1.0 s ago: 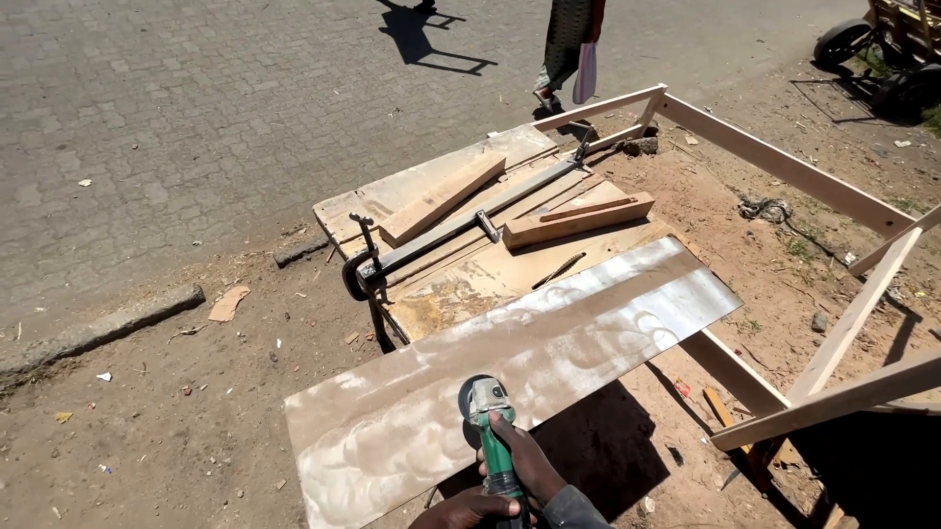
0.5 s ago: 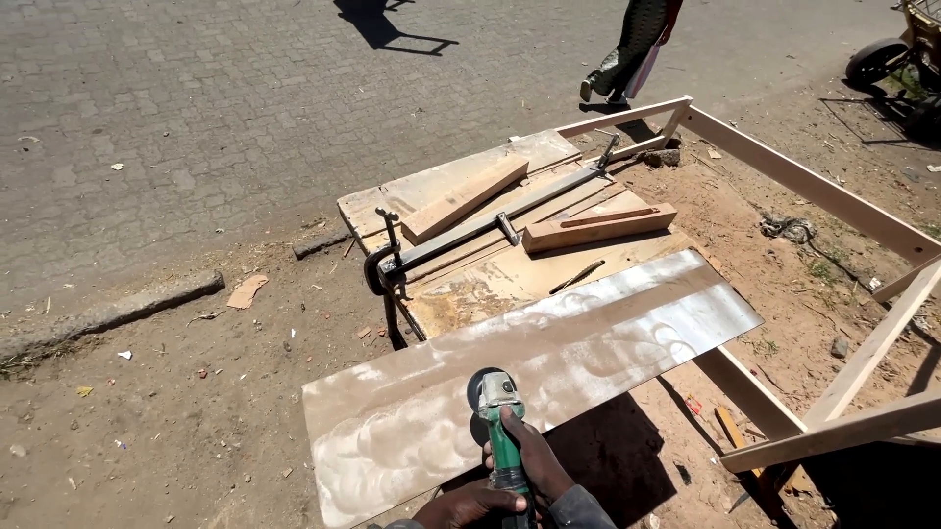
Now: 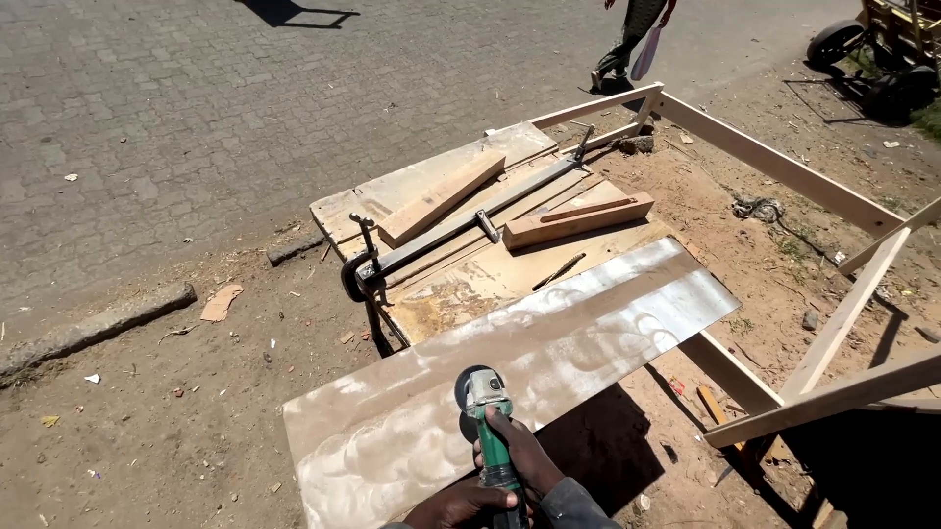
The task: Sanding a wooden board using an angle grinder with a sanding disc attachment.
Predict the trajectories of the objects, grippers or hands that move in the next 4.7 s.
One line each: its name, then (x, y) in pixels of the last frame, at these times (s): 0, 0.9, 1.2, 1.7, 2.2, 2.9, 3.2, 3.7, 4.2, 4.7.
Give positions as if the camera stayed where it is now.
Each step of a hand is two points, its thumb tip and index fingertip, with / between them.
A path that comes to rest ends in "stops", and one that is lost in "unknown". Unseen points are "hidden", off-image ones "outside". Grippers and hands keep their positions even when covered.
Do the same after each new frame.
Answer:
left hand: (520, 492)/(531, 494) (524, 479)/(539, 486) (521, 474)/(537, 479) (519, 478)/(534, 481) (519, 480)/(532, 479) stops

